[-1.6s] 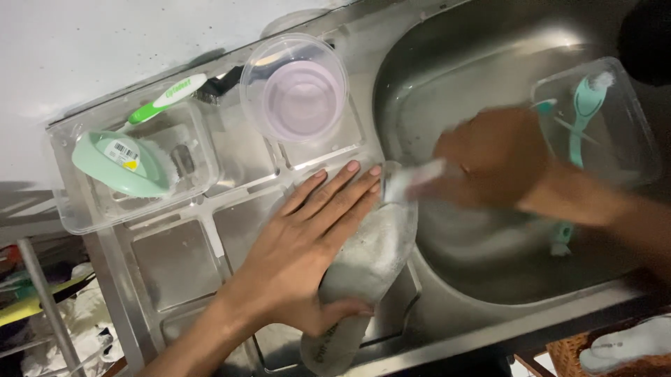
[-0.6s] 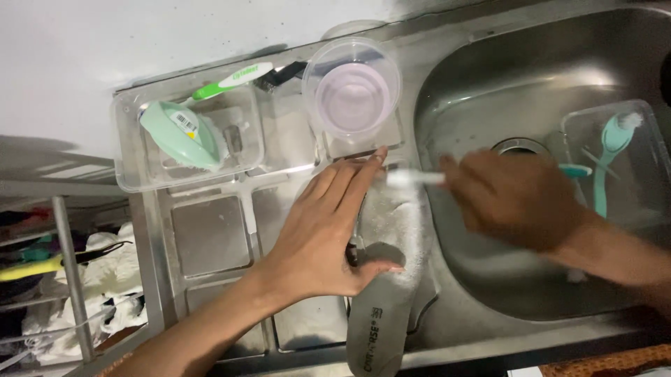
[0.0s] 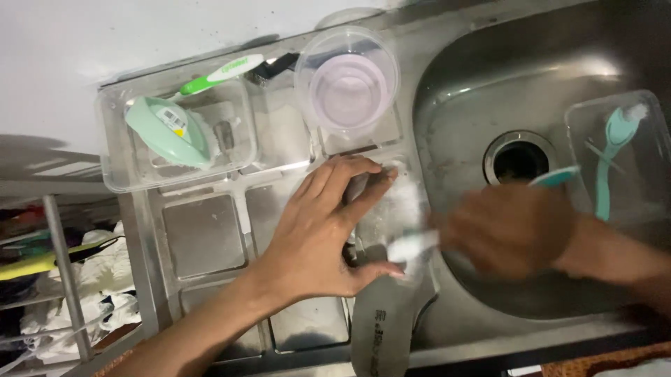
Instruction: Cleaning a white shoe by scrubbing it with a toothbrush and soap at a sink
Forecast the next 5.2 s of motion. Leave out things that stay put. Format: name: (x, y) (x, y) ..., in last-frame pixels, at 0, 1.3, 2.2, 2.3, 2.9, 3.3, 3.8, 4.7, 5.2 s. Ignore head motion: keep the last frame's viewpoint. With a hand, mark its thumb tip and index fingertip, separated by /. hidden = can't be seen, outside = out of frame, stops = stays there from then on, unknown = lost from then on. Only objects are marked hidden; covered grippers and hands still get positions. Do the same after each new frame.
grey shoe insole: (388, 270) (397, 262) (399, 259) (395, 257) (405, 261) (409, 262) (401, 248) (407, 249) (406, 245)
white and teal toothbrush: (477, 218) (478, 178) (474, 181) (472, 194) (486, 158) (462, 188) (507, 187) (471, 218) (471, 208)
left hand: (406, 278)/(396, 171) (436, 359)/(419, 262) (438, 354)/(416, 260) (438, 355)/(415, 260) (401, 303)/(423, 263) (414, 310)/(428, 261) (412, 311)/(423, 246) (413, 306)/(396, 234) (408, 300)/(393, 233)
right hand: (461, 242)/(450, 238) (444, 189)/(443, 173) (452, 191)/(438, 184) (457, 210)/(429, 208) (449, 173)/(439, 172) (443, 218)/(440, 168) (506, 201)/(480, 180) (457, 236)/(501, 209) (451, 232)/(485, 214)

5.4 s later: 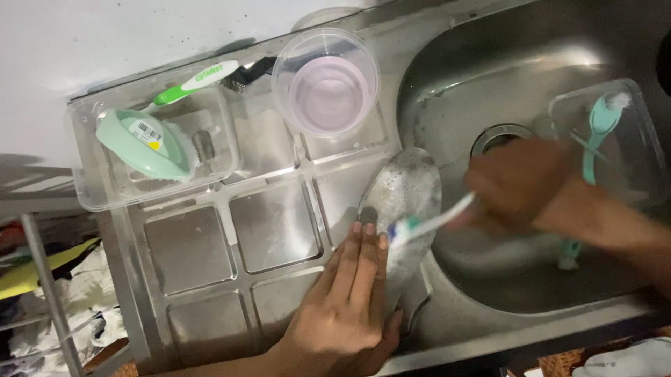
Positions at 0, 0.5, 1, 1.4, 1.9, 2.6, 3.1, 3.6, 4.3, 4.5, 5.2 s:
grey shoe insole: (394, 249) (395, 251) (396, 250) (395, 253) (398, 255) (390, 250) (382, 247) (373, 240) (383, 242) (391, 241) (384, 248)
white and teal toothbrush: (468, 199) (487, 153) (469, 172) (468, 170) (486, 128) (436, 161) (363, 203) (363, 203) (409, 175) (438, 168) (463, 153)
left hand: (401, 310)/(384, 241) (399, 310)/(384, 242) (400, 311)/(384, 242) (408, 316)/(397, 228) (407, 310)/(405, 238) (407, 306)/(395, 233) (370, 269)/(393, 229) (396, 300)/(391, 226) (402, 304)/(397, 228) (405, 304)/(395, 229) (402, 293)/(386, 218)
right hand: (450, 223)/(488, 188) (461, 167)/(520, 149) (440, 198)/(492, 174) (440, 185)/(485, 171) (465, 148)/(498, 119) (436, 164)/(434, 141) (455, 273)/(430, 253) (490, 233)/(465, 218) (482, 177)/(411, 158) (468, 175)/(440, 154) (461, 158)/(457, 139)

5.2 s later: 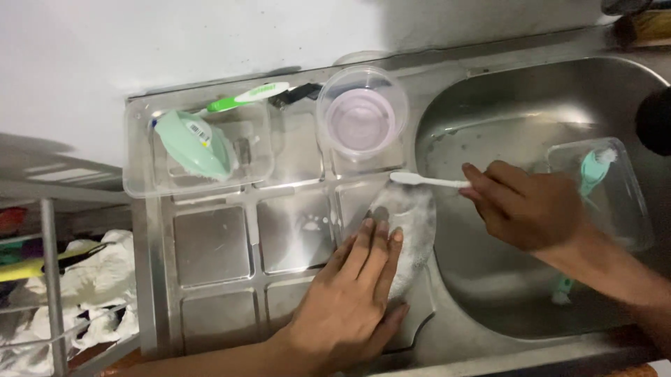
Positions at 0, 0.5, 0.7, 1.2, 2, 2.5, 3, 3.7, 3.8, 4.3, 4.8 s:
grey shoe insole: (394, 262) (394, 262) (395, 265) (371, 257) (370, 263) (371, 262) (365, 261) (367, 259) stops
white and teal toothbrush: (470, 185) (481, 177) (480, 190) (473, 208) (478, 215) (490, 218) (482, 200) (487, 191) (490, 188) (494, 179) (456, 240)
left hand: (408, 307)/(400, 234) (412, 307)/(404, 233) (408, 309)/(411, 236) (382, 314)/(406, 235) (402, 286)/(404, 240) (403, 284)/(409, 238) (398, 284)/(404, 237) (400, 280)/(407, 235) (399, 282)/(407, 238) (400, 278)/(407, 232) (391, 282)/(407, 235)
right hand: (467, 190)/(465, 173) (475, 173)/(471, 166) (480, 186)/(473, 175) (462, 219)/(479, 202) (454, 231)/(489, 209) (469, 236)/(481, 203) (485, 198)/(477, 181) (486, 192)/(476, 182) (488, 191)/(481, 170) (484, 187)/(482, 167) (443, 259)/(445, 226)

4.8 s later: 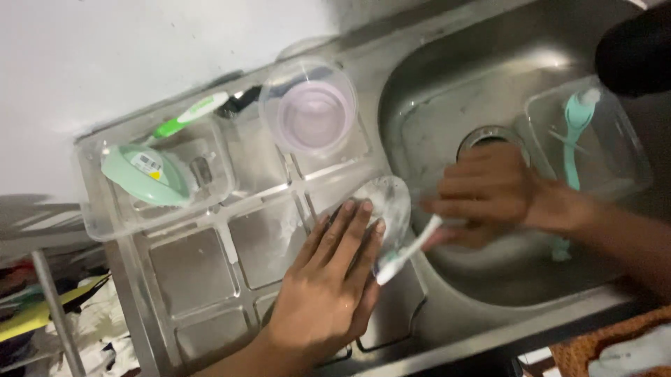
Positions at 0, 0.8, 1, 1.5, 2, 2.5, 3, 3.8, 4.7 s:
grey shoe insole: (348, 257) (351, 257) (351, 256) (354, 255) (357, 255) (357, 255) (358, 256) (357, 263) (374, 269)
white and teal toothbrush: (434, 222) (446, 177) (434, 200) (457, 153) (447, 187) (456, 149) (431, 205) (441, 171) (441, 263)
left hand: (374, 277)/(382, 227) (386, 275)/(383, 222) (386, 278)/(385, 225) (388, 275)/(388, 223) (388, 275)/(387, 227) (387, 277)/(389, 227) (386, 278)/(390, 226) (366, 290)/(370, 221) (393, 321)/(353, 191)
right hand: (425, 244)/(423, 208) (443, 180)/(453, 161) (415, 239)/(444, 190) (442, 181)/(463, 140) (431, 234)/(453, 178) (435, 181)/(470, 145) (414, 252)/(439, 195) (426, 196)/(457, 164) (443, 268)/(427, 259)

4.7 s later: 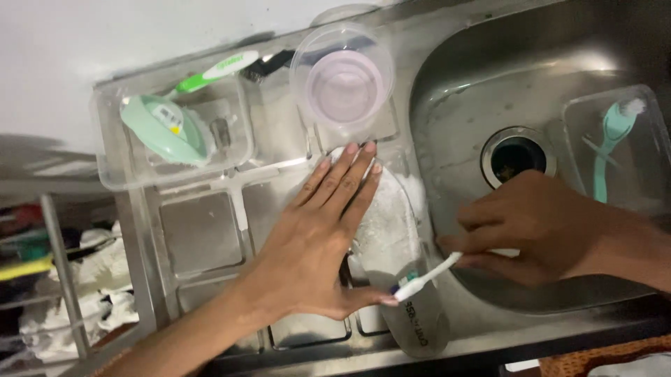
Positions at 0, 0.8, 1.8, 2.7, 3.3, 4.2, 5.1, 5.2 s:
grey shoe insole: (390, 251) (391, 248) (398, 227) (398, 235) (394, 236) (394, 238) (403, 238) (404, 237)
white and teal toothbrush: (457, 256) (485, 256) (470, 202) (482, 149) (483, 147) (490, 124) (474, 160) (461, 176)
left hand: (402, 306)/(380, 169) (392, 304)/(395, 179) (442, 356)/(409, 260) (428, 319)/(407, 277) (424, 312)/(404, 279) (416, 306)/(405, 278) (415, 316)/(416, 275) (418, 315)/(415, 275)
right hand: (459, 260)/(443, 250) (498, 261)/(473, 259) (478, 206)/(460, 198) (484, 153)/(471, 127) (482, 141)/(522, 173) (485, 116)/(479, 107) (479, 158)/(454, 142) (469, 168)/(448, 164)

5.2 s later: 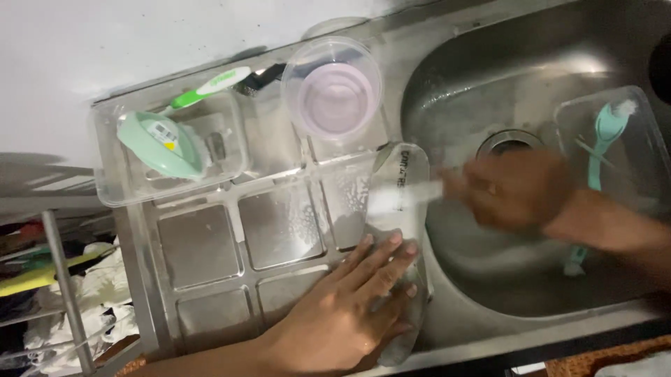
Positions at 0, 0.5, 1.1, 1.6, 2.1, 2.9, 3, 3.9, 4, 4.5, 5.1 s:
grey shoe insole: (398, 249) (398, 252) (400, 251) (400, 253) (399, 255) (399, 255) (402, 255) (399, 256) (397, 256) (397, 260) (393, 263)
white and teal toothbrush: (453, 186) (480, 171) (463, 193) (468, 188) (478, 166) (495, 145) (477, 203) (466, 203) (478, 157) (483, 163) (391, 189)
right hand: (461, 178)/(439, 176) (482, 183)/(506, 189) (463, 200)/(450, 199) (472, 192)/(456, 190) (479, 159)/(495, 176) (484, 150)/(489, 126) (479, 207)/(489, 198) (459, 210)/(452, 186) (478, 158)/(486, 173) (476, 168)/(477, 145) (434, 182)/(399, 177)

